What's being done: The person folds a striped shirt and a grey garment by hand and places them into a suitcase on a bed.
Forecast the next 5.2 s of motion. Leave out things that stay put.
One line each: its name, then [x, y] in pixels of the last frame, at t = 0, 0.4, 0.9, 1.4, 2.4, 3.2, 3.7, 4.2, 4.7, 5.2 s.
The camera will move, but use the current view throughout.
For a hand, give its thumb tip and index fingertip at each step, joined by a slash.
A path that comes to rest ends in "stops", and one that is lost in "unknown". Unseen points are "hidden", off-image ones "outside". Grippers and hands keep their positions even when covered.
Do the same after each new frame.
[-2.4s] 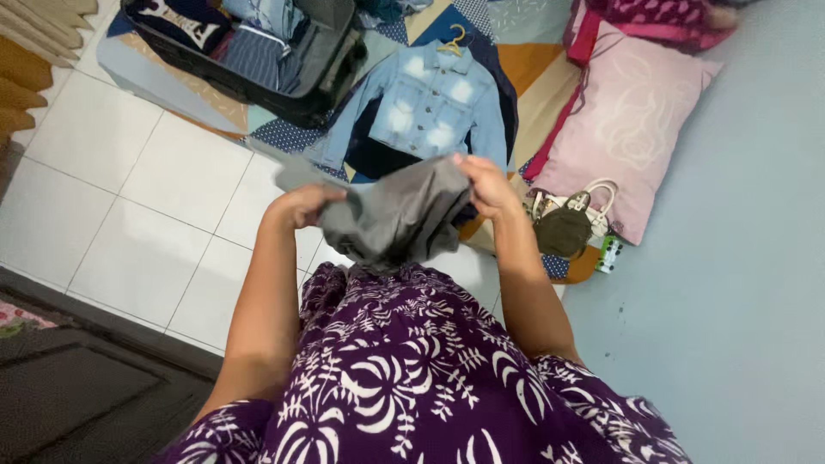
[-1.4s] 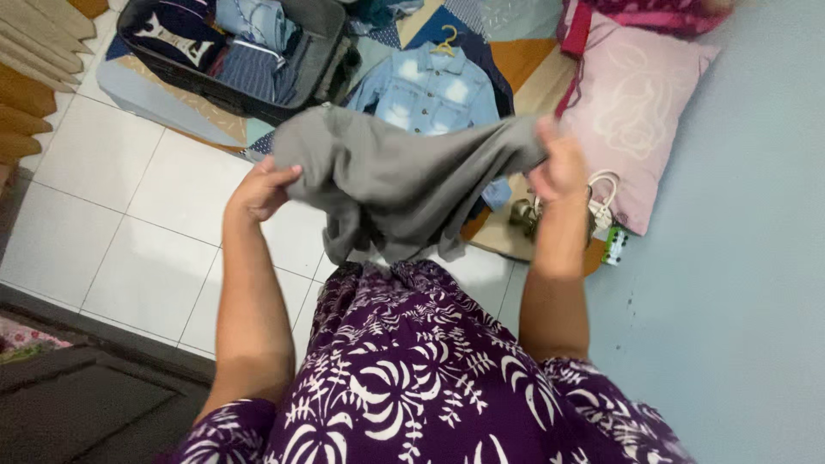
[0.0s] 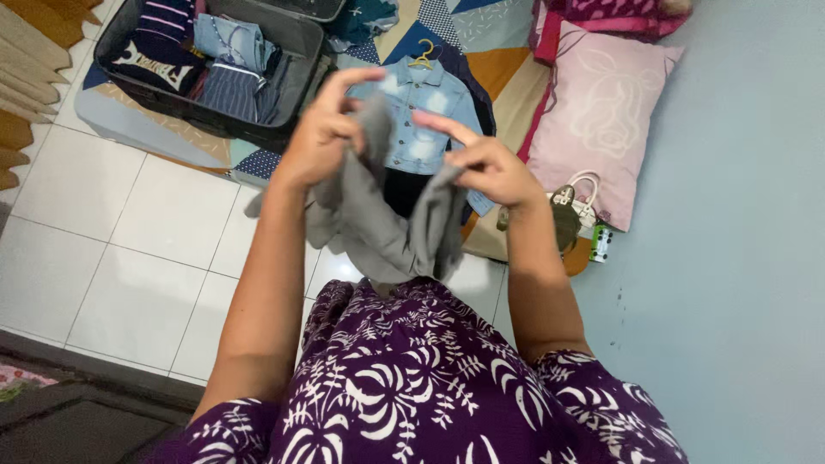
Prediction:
grey garment: [387, 226] [393, 203] [403, 145] [351, 130] [341, 115] outside [426, 110] [421, 122] [415, 126] [408, 142]
left hand: [343, 146]/[356, 153] [388, 150]/[392, 140] [302, 110]/[305, 100] [260, 64]/[257, 58] [252, 32]/[265, 3] outside [361, 172]/[366, 168] [372, 159]/[374, 153] [392, 161]/[378, 146] [368, 194]/[365, 200]
right hand: [451, 186]/[445, 181] [436, 159]/[425, 151] [486, 119]/[482, 105] [448, 133]/[444, 117] [461, 108]/[464, 91] outside [465, 206]/[455, 194] [466, 185]/[465, 174] [426, 136]/[438, 123] [399, 136]/[406, 130]

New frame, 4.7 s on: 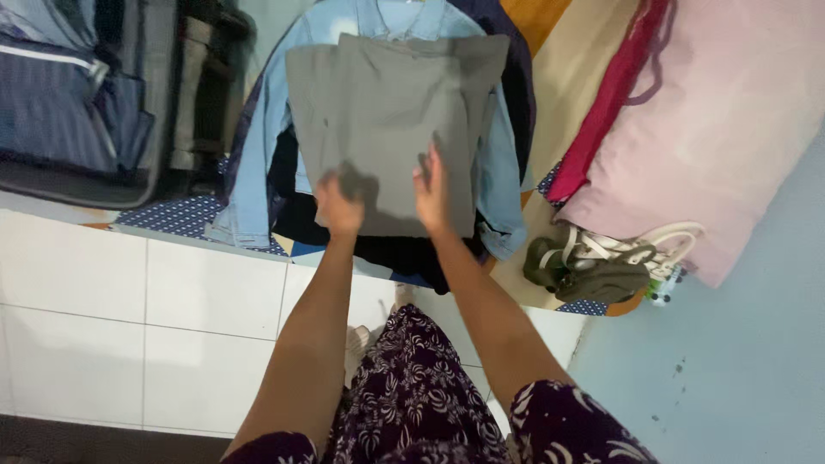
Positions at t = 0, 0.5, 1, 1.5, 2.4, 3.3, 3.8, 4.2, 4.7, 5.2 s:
grey garment: [393, 135] [385, 142] [411, 125] [428, 136] [429, 149] [427, 139] [430, 124] [428, 156] [419, 143] [392, 192]
left hand: [360, 192]/[334, 168] [332, 223]/[329, 227] [430, 216]/[427, 192] [450, 233]/[454, 216] [390, 203]/[417, 180] [394, 160]/[385, 152] [413, 179]/[422, 131] [398, 208]/[406, 179] [420, 172]/[421, 175] [375, 222]/[381, 204]
right hand: [413, 163]/[432, 136] [365, 159]/[378, 134] [406, 155]/[413, 125] [433, 212]/[422, 208] [465, 193]/[443, 173] [460, 154]/[455, 151] [453, 165]/[428, 140] [451, 214]/[433, 180] [446, 119]/[442, 109] [436, 198]/[428, 187]

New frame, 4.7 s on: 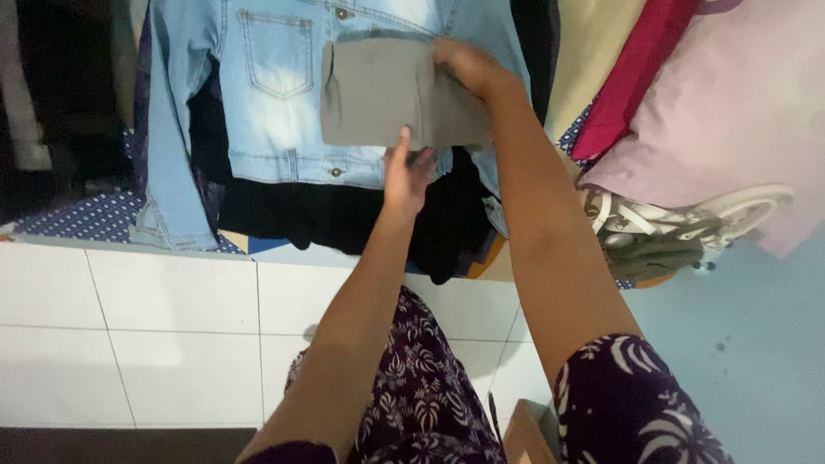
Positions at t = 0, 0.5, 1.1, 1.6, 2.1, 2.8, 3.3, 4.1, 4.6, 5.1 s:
grey garment: [400, 93] [362, 172] [37, 148] outside outside outside outside stops
light blue denim jacket: [303, 77] [303, 77] [303, 77] [303, 77] [303, 77] [303, 77] [303, 77] [303, 77] [328, 51] [289, 248]
yellow plastic hanger: hidden hidden outside outside outside outside outside outside outside [239, 54]
left hand: [403, 135]/[406, 136] [340, 220]/[350, 188] outside outside outside outside outside [261, 169]/[250, 137] [288, 149]/[270, 149] [341, 271]/[331, 262]
right hand: [435, 55]/[429, 40] [424, 180]/[413, 159] [142, 142]/[146, 87] outside [4, 125]/[12, 121] outside outside [254, 150]/[273, 103] [387, 182]/[419, 151] [363, 191]/[370, 141]

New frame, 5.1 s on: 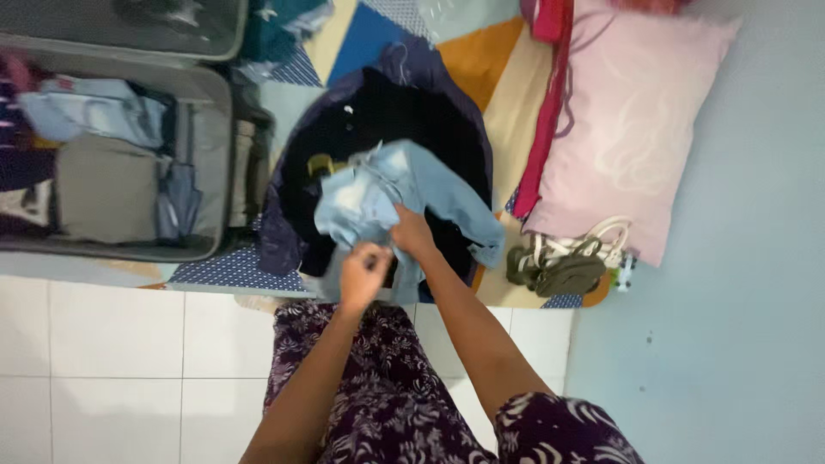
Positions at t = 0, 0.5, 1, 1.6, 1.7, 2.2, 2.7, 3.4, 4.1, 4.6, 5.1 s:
light blue denim jacket: [387, 213] [379, 252] [304, 441] outside outside outside outside outside outside outside outside
yellow plastic hanger: [330, 168] [310, 163] [331, 238] [126, 365] [104, 377] outside outside outside outside outside outside
left hand: [389, 255]/[382, 254] [324, 250]/[332, 253] outside outside outside outside outside outside outside outside outside
right hand: [393, 225]/[395, 202] [420, 357]/[408, 314] outside outside outside outside outside outside outside outside outside

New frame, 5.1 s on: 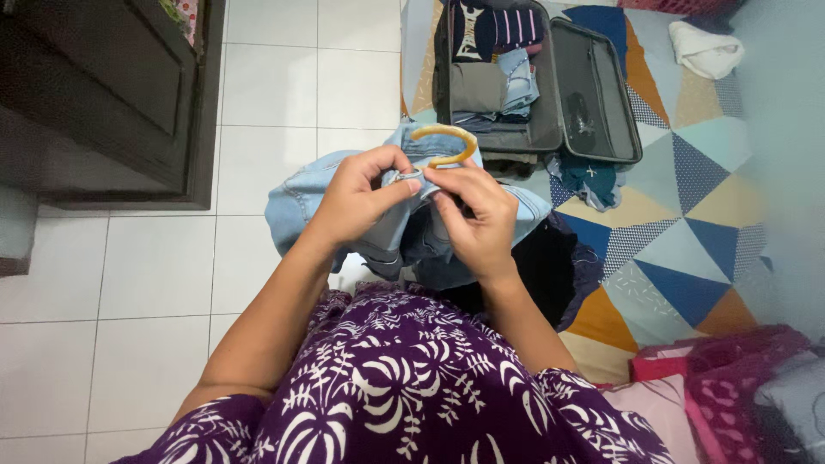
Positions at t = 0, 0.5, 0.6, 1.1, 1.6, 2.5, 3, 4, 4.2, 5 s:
light blue denim jacket: [406, 217] [419, 221] [423, 219] [422, 215] [398, 200] [392, 183] [407, 234] [407, 231] [408, 230] [410, 218]
yellow plastic hanger: [436, 162] [475, 170] [478, 151] [490, 171] [454, 194] [441, 158] [437, 153] [459, 157] [464, 153] [470, 162]
left hand: [417, 185]/[404, 184] [427, 159]/[428, 162] [426, 154]/[427, 159] [433, 152]/[435, 159] [389, 110]/[385, 128] [398, 118]/[375, 139] [410, 214]/[420, 177] [425, 198]/[425, 188] [430, 197]/[433, 188] [436, 163]/[439, 171]
right hand: [437, 190]/[431, 171] [451, 179]/[453, 178] [454, 175]/[459, 172] [492, 178]/[489, 171] [457, 201]/[445, 188] [421, 197]/[413, 161] [437, 197]/[430, 177] [448, 203]/[447, 176] [450, 201]/[449, 177] [478, 179]/[483, 163]

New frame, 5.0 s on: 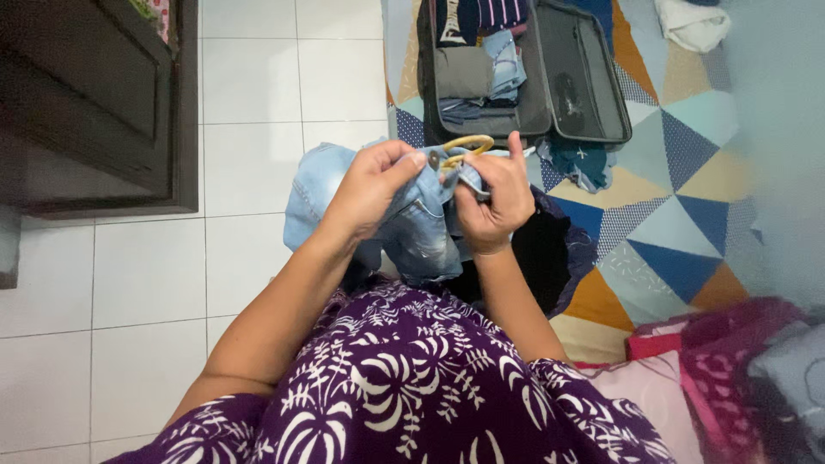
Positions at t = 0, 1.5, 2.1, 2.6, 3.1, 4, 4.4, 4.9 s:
light blue denim jacket: [400, 217] [342, 152] [177, 20] outside outside outside outside outside
yellow plastic hanger: [458, 156] [316, 104] [190, 49] outside outside outside stops
left hand: [423, 159]/[427, 167] [266, 75]/[313, 71] outside outside outside outside outside outside
right hand: [466, 174]/[470, 158] [431, 6]/[420, 59] outside outside outside outside outside outside

